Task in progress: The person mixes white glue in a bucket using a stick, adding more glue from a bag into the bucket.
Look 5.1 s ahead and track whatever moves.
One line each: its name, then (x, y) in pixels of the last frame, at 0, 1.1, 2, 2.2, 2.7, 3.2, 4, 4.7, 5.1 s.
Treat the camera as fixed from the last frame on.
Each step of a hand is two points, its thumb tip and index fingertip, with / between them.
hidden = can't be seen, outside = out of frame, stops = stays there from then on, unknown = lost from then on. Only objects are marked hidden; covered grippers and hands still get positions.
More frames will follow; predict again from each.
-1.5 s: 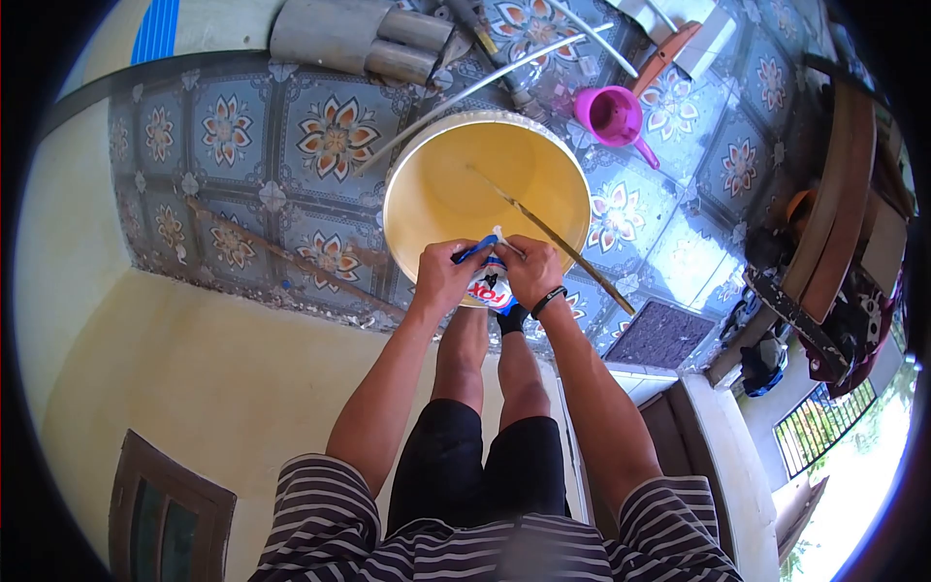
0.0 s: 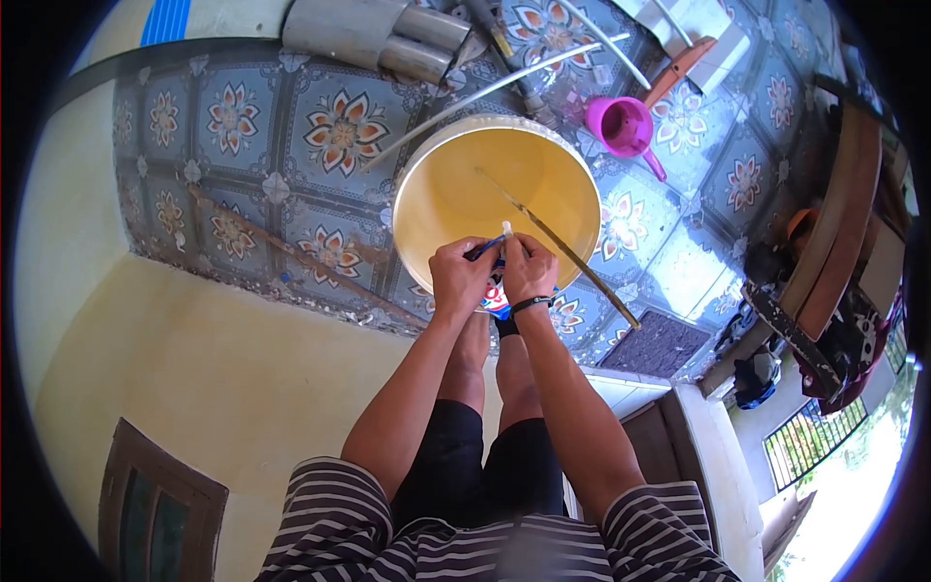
blue and white glue bag: (495, 282) (499, 251) (664, 225) (712, 72) outside (630, 6) (623, 11) stops
wooden stirring stick: (573, 256) (573, 256) (573, 256) (573, 256) (573, 256) (573, 256) (573, 256) (581, 224) (587, 238)
left hand: (495, 244)/(490, 238) (494, 240)/(488, 240) (519, 315)/(441, 236) (455, 345)/(400, 303) (509, 372)/(477, 365) (540, 373)/(517, 370) (553, 381)/(524, 372) (539, 384)/(516, 375) (545, 382)/(521, 374)
right hand: (509, 237)/(510, 239) (511, 234)/(514, 238) (724, 258)/(727, 235) (744, 116)/(740, 106) (642, 10)/(641, 13) (655, 18)/(652, 15) (602, 305)/(563, 301) (572, 254)/(574, 249) (578, 260)/(583, 264)

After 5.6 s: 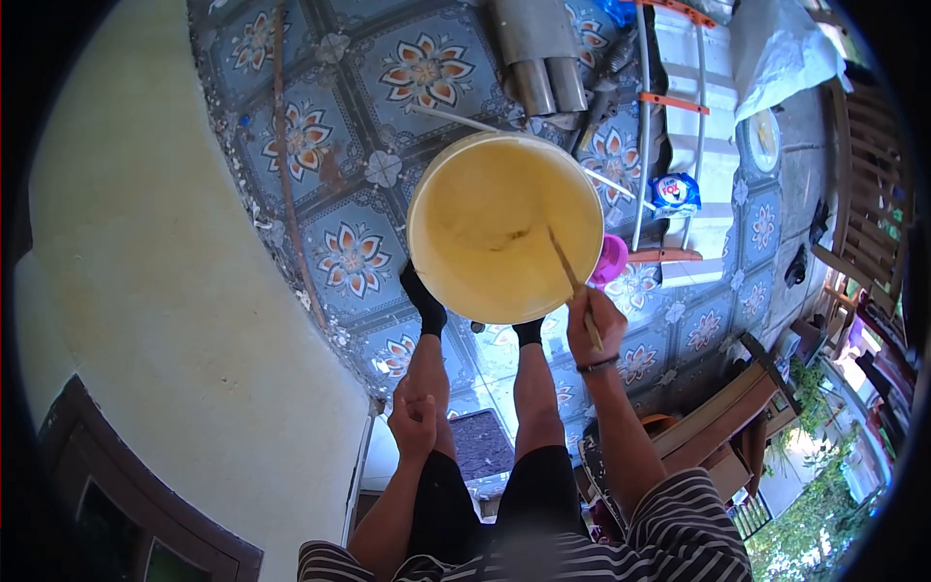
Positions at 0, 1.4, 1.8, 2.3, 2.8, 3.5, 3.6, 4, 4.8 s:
wooden stirring stick: (575, 284) (562, 283) (524, 314) (531, 275) (524, 263) (528, 315) (558, 298) (508, 301) (507, 269)
right hand: (571, 296)/(570, 296) (566, 291)/(565, 289) (538, 320)/(535, 324) (539, 292)/(538, 291) (532, 279)/(530, 275) (534, 322)/(535, 324) (554, 307)/(554, 309) (523, 318)/(527, 321) (524, 291)/(525, 292)

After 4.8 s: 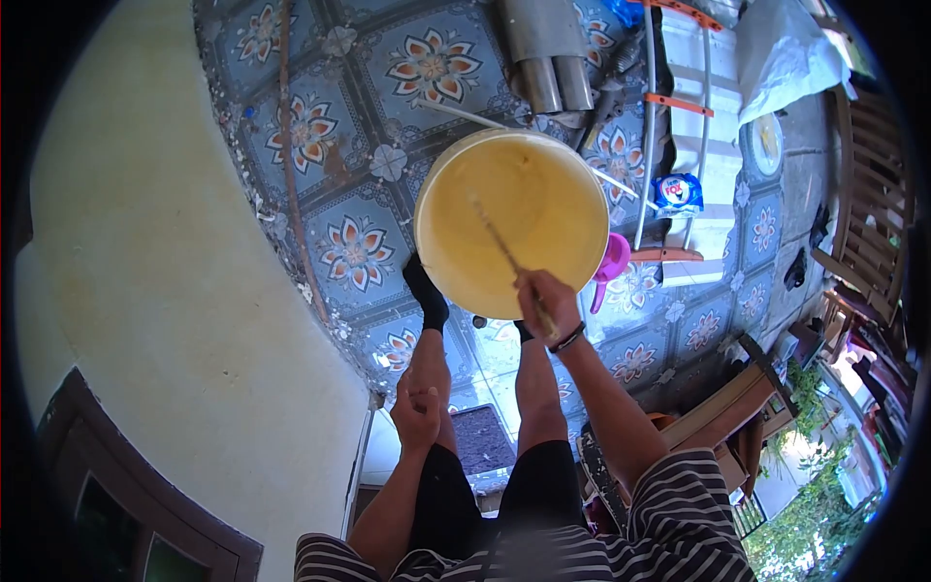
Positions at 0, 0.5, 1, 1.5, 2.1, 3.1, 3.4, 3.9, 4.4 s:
wooden stirring stick: (514, 265) (510, 286) (530, 300) (521, 276) (532, 292) (573, 289) (526, 291) (527, 303) (537, 304)
right hand: (530, 287)/(532, 288) (529, 291)/(529, 290) (543, 305)/(545, 310) (530, 293)/(536, 296) (544, 296)/(547, 302) (570, 297)/(574, 302) (543, 302)/(548, 302) (539, 312)/(544, 317) (545, 308)/(547, 313)

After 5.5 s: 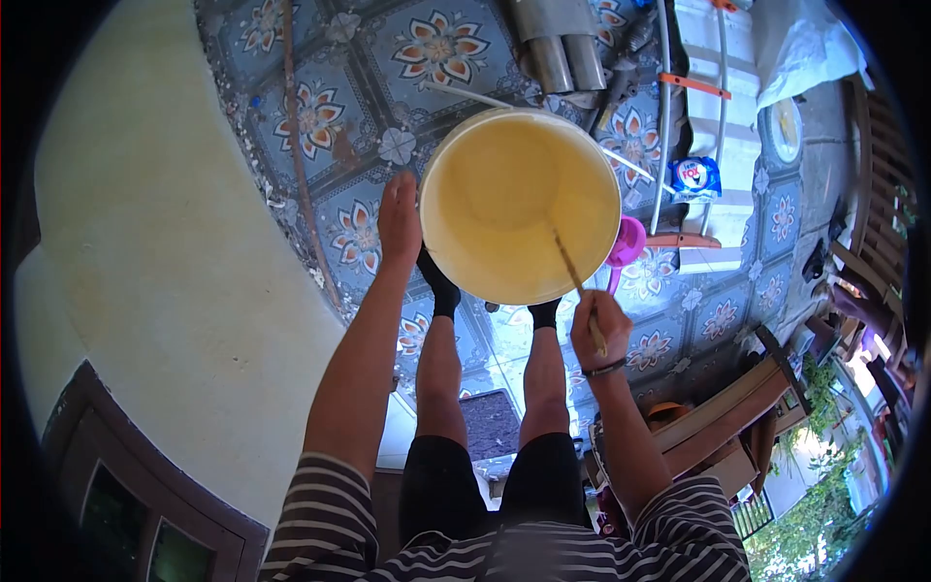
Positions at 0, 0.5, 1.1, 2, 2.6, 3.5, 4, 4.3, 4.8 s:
wooden stirring stick: (579, 288) (533, 278) (538, 279) (563, 287) (558, 300) (553, 289) (537, 290) (498, 283) (515, 297)
left hand: (403, 178)/(404, 176) (422, 149)/(423, 153) (321, 150)/(394, 143) (394, 169)/(422, 184) (392, 176)/(412, 194) (616, 90)/(589, 95) (620, 120)/(589, 116) (624, 123)/(596, 113) (619, 124)/(594, 109)
right hand: (587, 293)/(583, 298) (543, 283)/(546, 297) (546, 281)/(548, 282) (563, 286)/(562, 289) (556, 306)/(556, 306) (551, 301)/(550, 298) (527, 302)/(531, 299) (498, 294)/(498, 294) (506, 302)/(509, 301)

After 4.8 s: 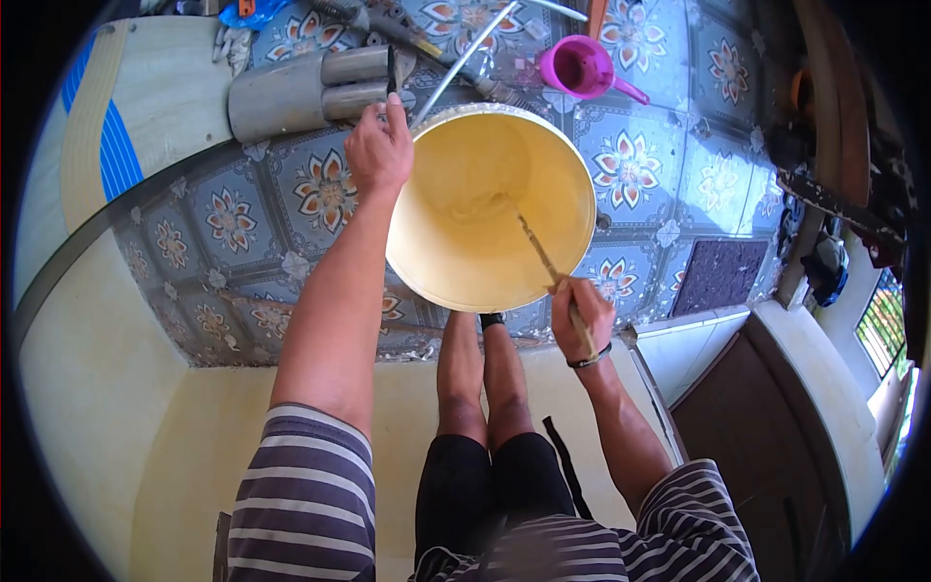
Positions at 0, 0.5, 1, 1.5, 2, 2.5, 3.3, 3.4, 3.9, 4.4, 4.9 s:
wooden stirring stick: (557, 281) (532, 291) (489, 262) (507, 205) (553, 219) (575, 242) (492, 242) (494, 269) (505, 283) (484, 275) (475, 265)
right hand: (556, 292)/(556, 290) (545, 295)/(543, 294) (498, 264)/(499, 265) (481, 192)/(484, 203) (552, 189)/(541, 226) (578, 226)/(566, 260) (487, 229)/(496, 253) (499, 264)/(509, 289) (502, 282)/(514, 307) (483, 278)/(499, 302) (472, 273)/(486, 295)

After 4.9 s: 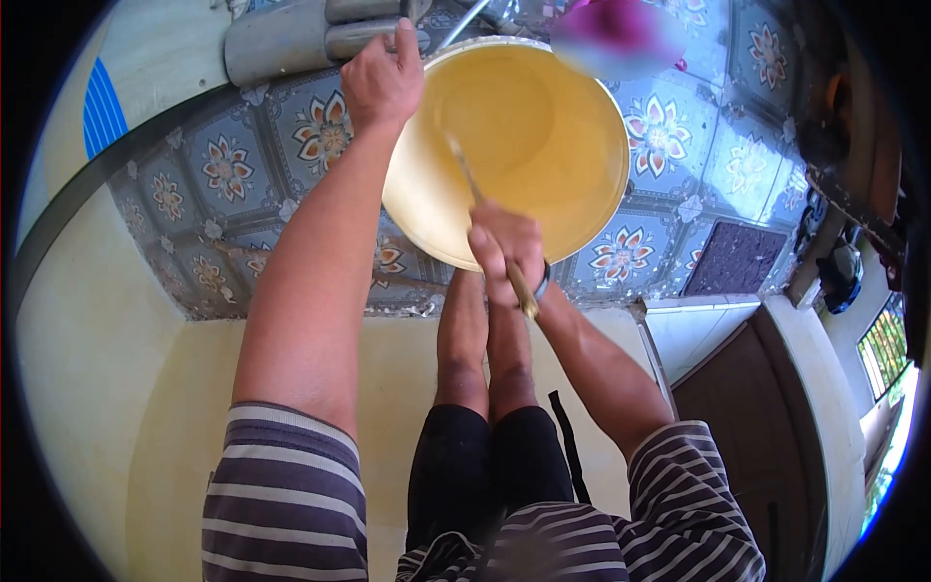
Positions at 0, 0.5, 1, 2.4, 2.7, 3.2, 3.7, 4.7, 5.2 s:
wooden stirring stick: (487, 218) (504, 216) (487, 198) (561, 239) (467, 212) (483, 189) (529, 182) (532, 261) (544, 318)
right hand: (483, 227)/(498, 254) (495, 225)/(509, 254) (472, 204)/(488, 236) (538, 245)/(543, 272) (444, 234)/(467, 256) (459, 207)/(479, 235) (504, 189)/(517, 218) (577, 318)/(558, 328) (605, 443)/(589, 446)

